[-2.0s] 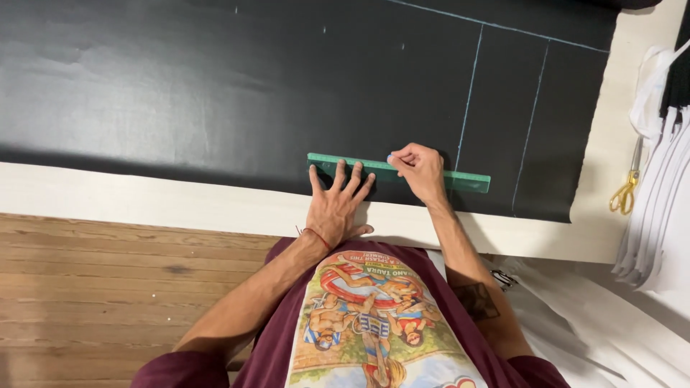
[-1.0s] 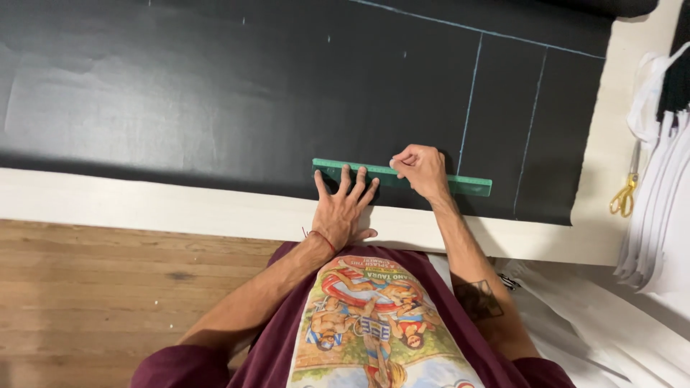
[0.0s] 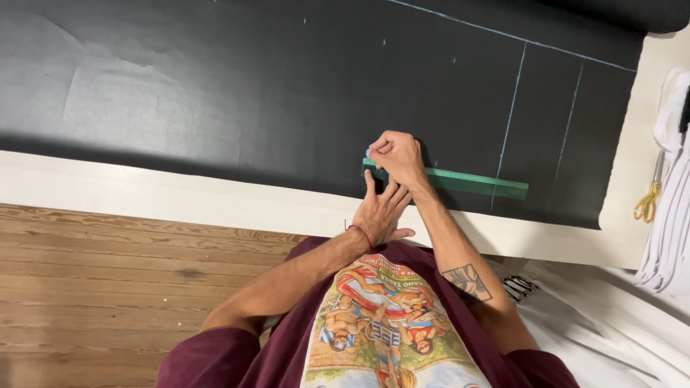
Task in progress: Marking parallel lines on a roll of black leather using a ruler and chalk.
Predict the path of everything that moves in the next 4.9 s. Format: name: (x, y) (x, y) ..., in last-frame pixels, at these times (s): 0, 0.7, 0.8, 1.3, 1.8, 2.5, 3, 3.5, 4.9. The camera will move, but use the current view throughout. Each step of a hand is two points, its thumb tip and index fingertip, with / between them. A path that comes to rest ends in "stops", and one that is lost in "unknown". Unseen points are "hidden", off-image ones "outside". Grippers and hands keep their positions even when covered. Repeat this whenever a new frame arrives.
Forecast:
green transparent ruler: (444, 180) (445, 179) (445, 180) (447, 181) (419, 150) (434, 110) stops
blue tailor's chalk: (369, 152) (372, 154) (373, 149) (390, 132) (522, 160) (536, 168) (520, 161) (499, 85) (456, 27)
left hand: (413, 236)/(414, 187) (414, 235)/(413, 189) (413, 236)/(413, 189) (413, 235)/(419, 186) (413, 167)/(409, 122) (433, 143)/(445, 78) stops
right hand: (370, 155)/(369, 149) (373, 154)/(373, 148) (373, 151)/(374, 146) (394, 132)/(395, 124) (526, 162)/(525, 156) (539, 171)/(538, 165) (522, 162)/(521, 157) (502, 86)/(502, 79) (456, 24)/(457, 27)

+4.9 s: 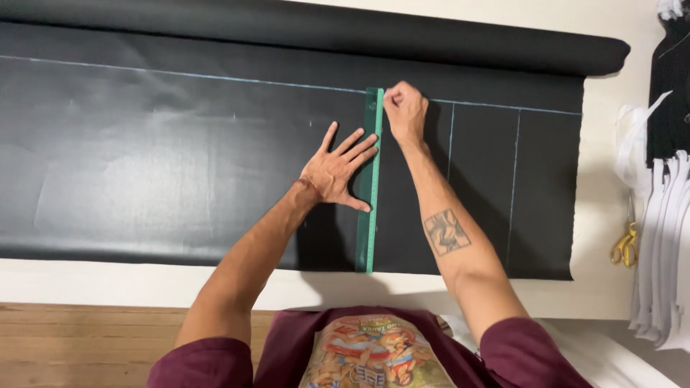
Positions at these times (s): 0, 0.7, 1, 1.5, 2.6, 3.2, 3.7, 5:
green transparent ruler: (370, 180) (373, 174) (347, 173) (296, 173) (299, 170) (299, 173) (298, 173) (234, 196)
blue tailor's chalk: (386, 95) (379, 268) (446, 253) (421, 245) (379, 238) (328, 102) (321, 82) (382, 238)
left hand: (370, 213)/(376, 149) (373, 208)/(378, 144) (347, 206)/(353, 142) (296, 208)/(303, 140) (296, 210)/(306, 140) (296, 212)/(306, 141) (296, 212)/(306, 141) (234, 228)/(208, 182)
right hand: (385, 93)/(387, 95) (376, 272)/(380, 275) (447, 256)/(448, 249) (425, 245)/(424, 241) (379, 241)/(384, 232) (326, 103)/(329, 98) (320, 84)/(320, 79) (384, 239)/(384, 233)

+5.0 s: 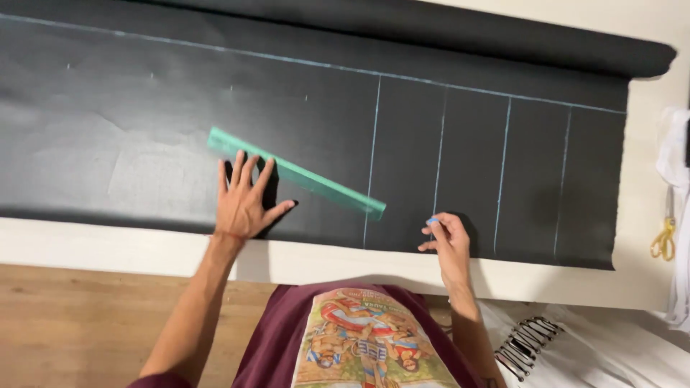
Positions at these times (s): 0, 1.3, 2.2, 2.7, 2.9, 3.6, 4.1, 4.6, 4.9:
green transparent ruler: (296, 175) (312, 209) (312, 210) (309, 210) (307, 210) stops
blue tailor's chalk: (431, 222) hidden hidden (307, 194) (303, 195) (304, 196) (302, 194) (304, 193) (305, 185)
left hand: (295, 206)/(273, 160) (292, 239)/(288, 211) stops
right hand: (434, 223)/(433, 218) (369, 236)/(370, 234) (372, 231)/(371, 229) (306, 197)/(305, 190) (301, 195)/(301, 191) (303, 198)/(302, 192) (301, 195)/(300, 190) (303, 197)/(304, 190) (304, 186)/(306, 179)

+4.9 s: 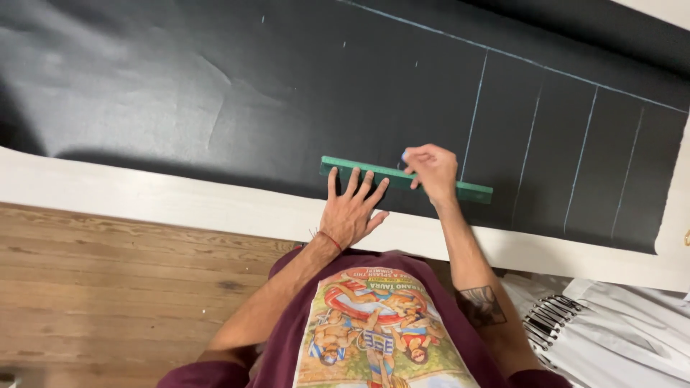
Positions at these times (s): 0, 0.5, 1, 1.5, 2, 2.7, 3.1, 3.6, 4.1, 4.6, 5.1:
green transparent ruler: (405, 180) (407, 183) (405, 183) (405, 182) (407, 185) (379, 135) (395, 120) stops
blue tailor's chalk: (405, 156) (338, 148) (331, 152) (332, 153) (335, 152) (489, 162) (500, 184) (481, 153) (467, 117) (442, 48) (431, 38)
left hand: (388, 212)/(388, 181) (386, 223)/(384, 187) (386, 222)/(383, 188) (386, 223)/(383, 188) (387, 223)/(385, 188) (389, 157)/(387, 97) (390, 155)/(407, 85) stops
right hand: (406, 158)/(406, 150) (336, 149)/(336, 140) (334, 155)/(332, 148) (332, 156)/(333, 149) (334, 156)/(334, 149) (490, 164)/(492, 157) (500, 187)/(501, 181) (483, 155)/(484, 148) (468, 119)/(468, 113) (442, 46)/(445, 43) (432, 38)/(432, 37)

